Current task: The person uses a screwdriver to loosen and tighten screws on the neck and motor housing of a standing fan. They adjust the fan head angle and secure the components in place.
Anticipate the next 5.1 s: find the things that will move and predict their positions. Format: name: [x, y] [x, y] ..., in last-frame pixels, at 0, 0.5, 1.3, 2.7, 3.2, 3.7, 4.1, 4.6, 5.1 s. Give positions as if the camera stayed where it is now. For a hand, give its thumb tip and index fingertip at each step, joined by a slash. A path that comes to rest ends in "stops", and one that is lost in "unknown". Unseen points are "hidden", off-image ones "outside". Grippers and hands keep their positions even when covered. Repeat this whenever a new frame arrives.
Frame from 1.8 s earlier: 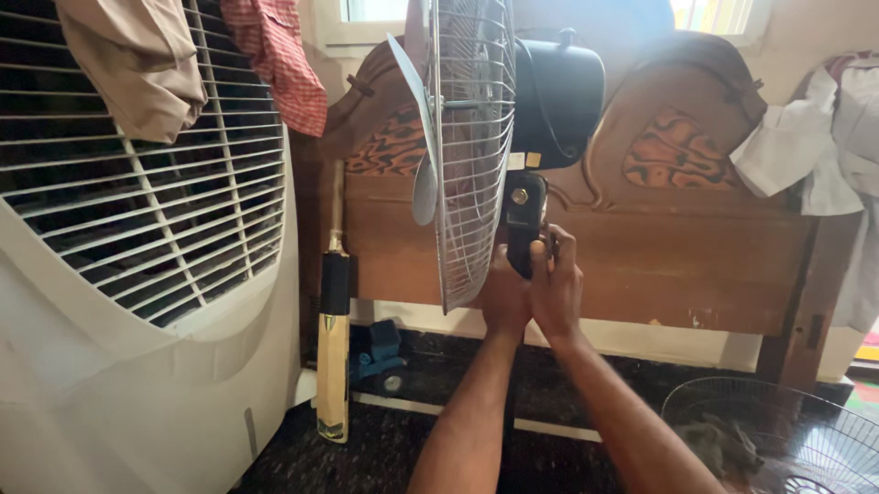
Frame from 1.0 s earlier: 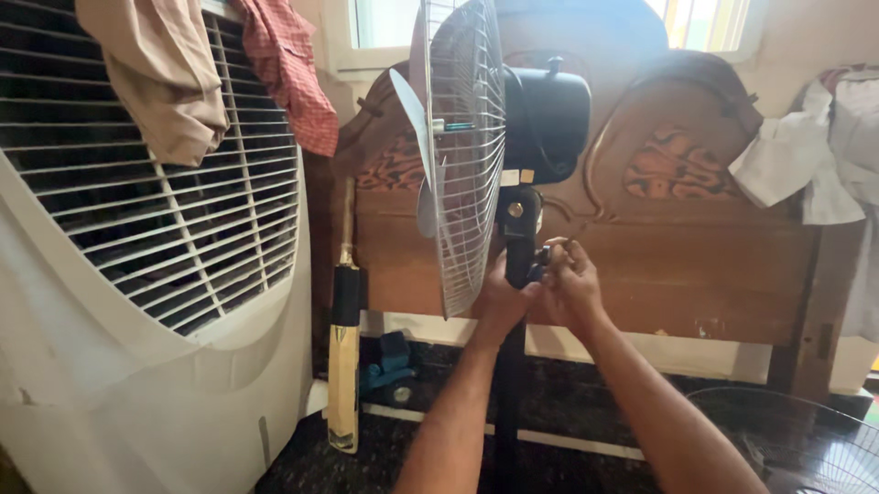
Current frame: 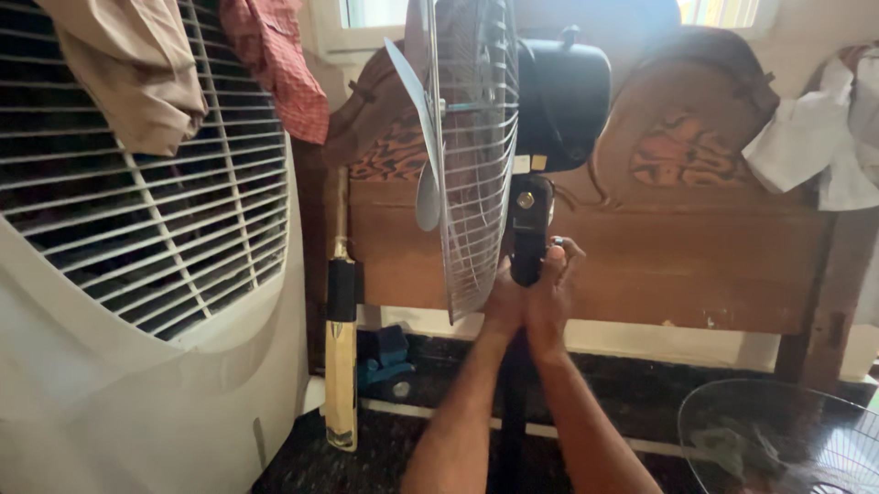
right hand: [557, 251]/[553, 242] [560, 255]/[562, 238] [560, 257]/[561, 244] [573, 264]/[554, 249] [566, 261]/[556, 244] [567, 261]/[555, 250] [565, 261]/[557, 248] [565, 261]/[554, 249] [560, 245]/[553, 241]

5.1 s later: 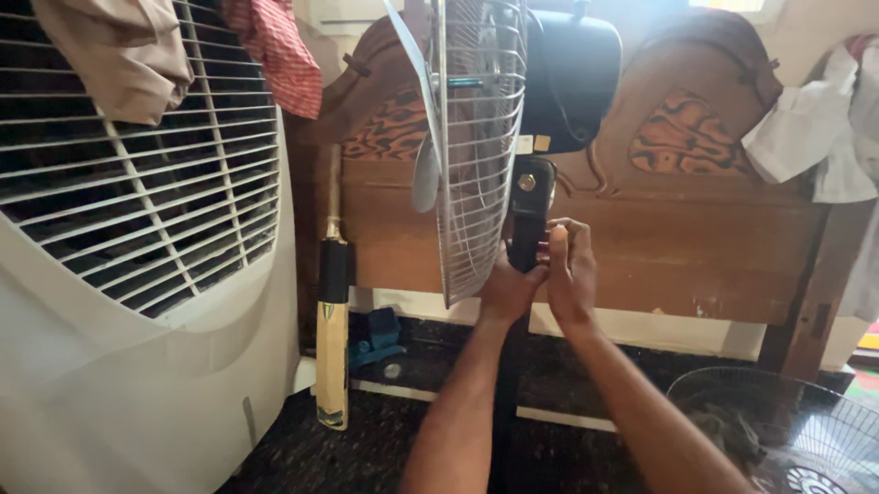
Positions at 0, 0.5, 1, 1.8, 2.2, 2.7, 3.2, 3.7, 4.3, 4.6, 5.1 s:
right hand: [560, 231]/[552, 227] [548, 243]/[564, 210] [558, 233]/[559, 230] [565, 231]/[568, 218] [563, 249]/[557, 223] [558, 234]/[557, 229] [554, 247]/[558, 226] [552, 247]/[571, 203] [560, 251]/[557, 224] [557, 250]/[563, 229] [554, 247]/[565, 225]

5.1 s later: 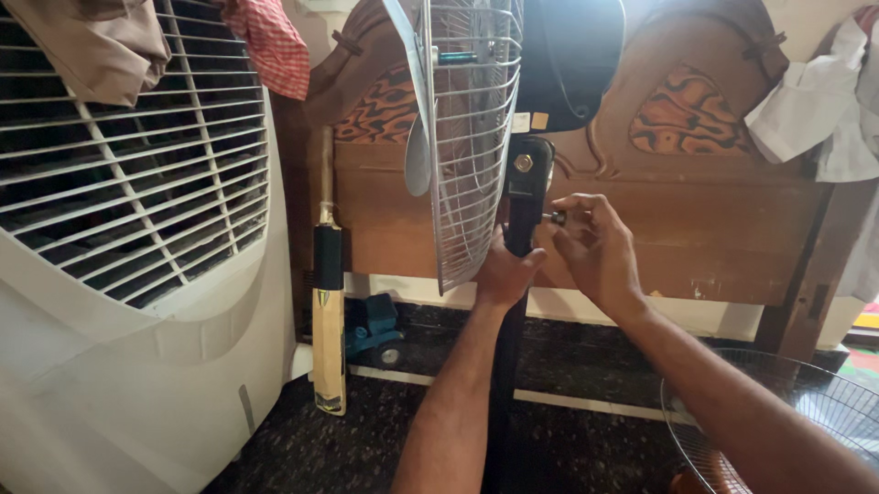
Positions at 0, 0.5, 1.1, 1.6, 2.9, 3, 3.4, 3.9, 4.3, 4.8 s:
black knob screw: [558, 218] [558, 216] [562, 218] [590, 233] [587, 235] [587, 237] [582, 235] [583, 230] [575, 205] [549, 203]
left hand: [545, 250]/[528, 241] [545, 253]/[525, 238] [544, 251]/[524, 233] [543, 253]/[526, 245] [543, 251]/[530, 238] [545, 251]/[530, 241] [546, 253]/[531, 240] [545, 252]/[531, 236] [544, 243]/[514, 229] [539, 284]/[486, 260]
right hand: [552, 229]/[564, 206] [549, 217]/[565, 203] [556, 226]/[564, 208] [595, 236]/[584, 225] [596, 238]/[584, 227] [600, 241]/[582, 220] [592, 247]/[577, 216] [586, 239]/[580, 218] [582, 203]/[568, 200] [503, 207]/[538, 200]

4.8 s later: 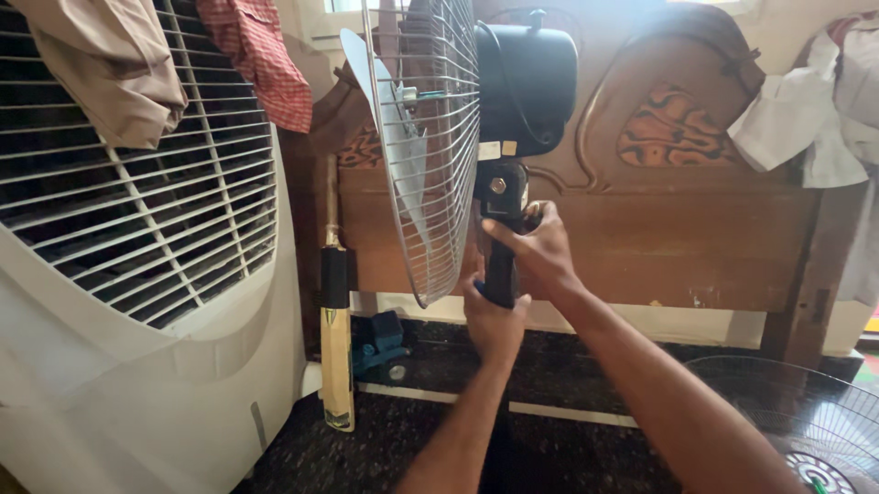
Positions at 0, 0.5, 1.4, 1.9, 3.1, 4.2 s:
black standing fan with wire guard: [481, 134] [481, 132] [478, 137] [489, 134] [461, 133] [462, 128]
black knob screw: [532, 220] [525, 221] [525, 227] [539, 234] [519, 231] [526, 240]
left hand: [529, 295]/[479, 274] [519, 292]/[486, 265] [521, 289]/[497, 270] [535, 299]/[512, 277] [527, 297]/[497, 255] [528, 303]/[483, 258]
right hand: [488, 225]/[522, 216] [484, 221]/[503, 215] [484, 224]/[504, 221] [498, 229]/[521, 228] [478, 224]/[513, 229] [484, 235]/[522, 238]

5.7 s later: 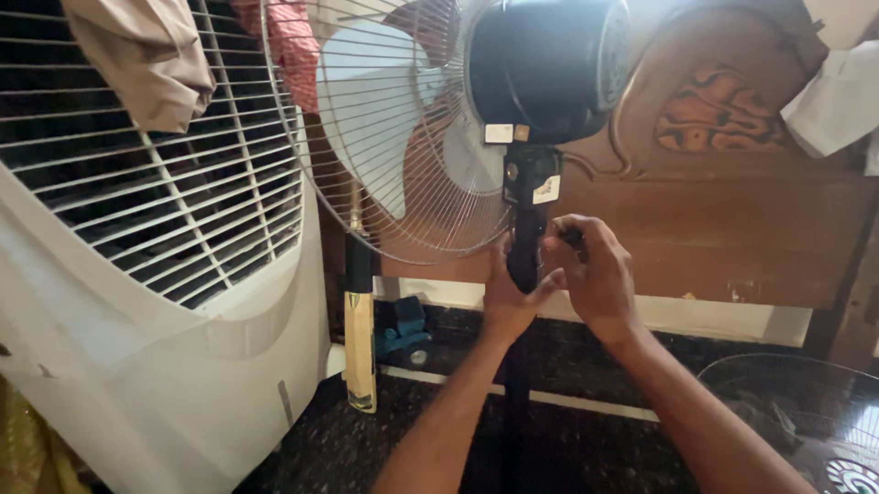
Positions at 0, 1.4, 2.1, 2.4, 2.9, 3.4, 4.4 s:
black knob screw: [570, 236] [548, 234] [541, 231] [546, 234] stops
left hand: [564, 274]/[515, 233] [551, 256]/[532, 233] stops
right hand: [555, 240]/[563, 222] [553, 247]/[558, 223] [537, 247]/[551, 227] [560, 250]/[545, 238] [537, 237]/[577, 232] [551, 261]/[567, 219] [544, 278]/[564, 270]

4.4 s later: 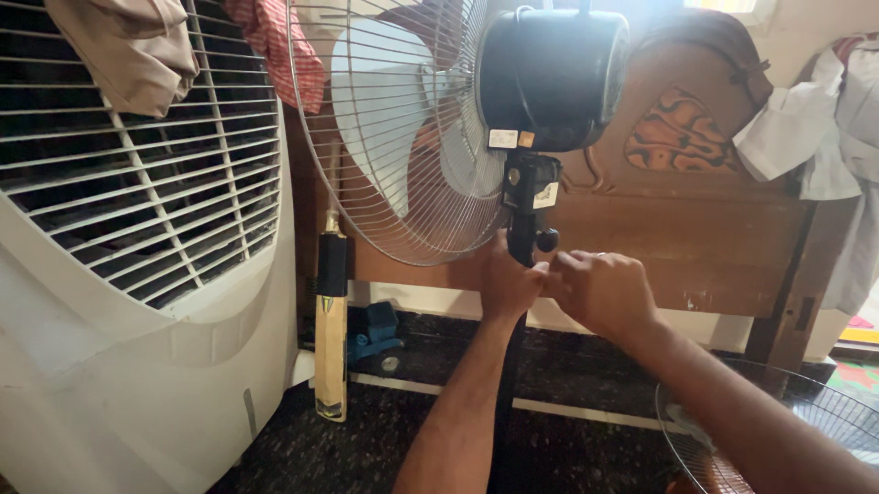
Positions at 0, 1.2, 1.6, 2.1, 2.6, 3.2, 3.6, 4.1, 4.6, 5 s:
right hand: [538, 283]/[557, 276] [553, 253]/[560, 226] [537, 249]/[571, 251] [541, 263]/[556, 228] [539, 247]/[564, 236] [538, 259]/[570, 247] [536, 249]/[562, 228] [536, 251]/[563, 241] [541, 251]/[559, 229] [544, 257]/[570, 263]

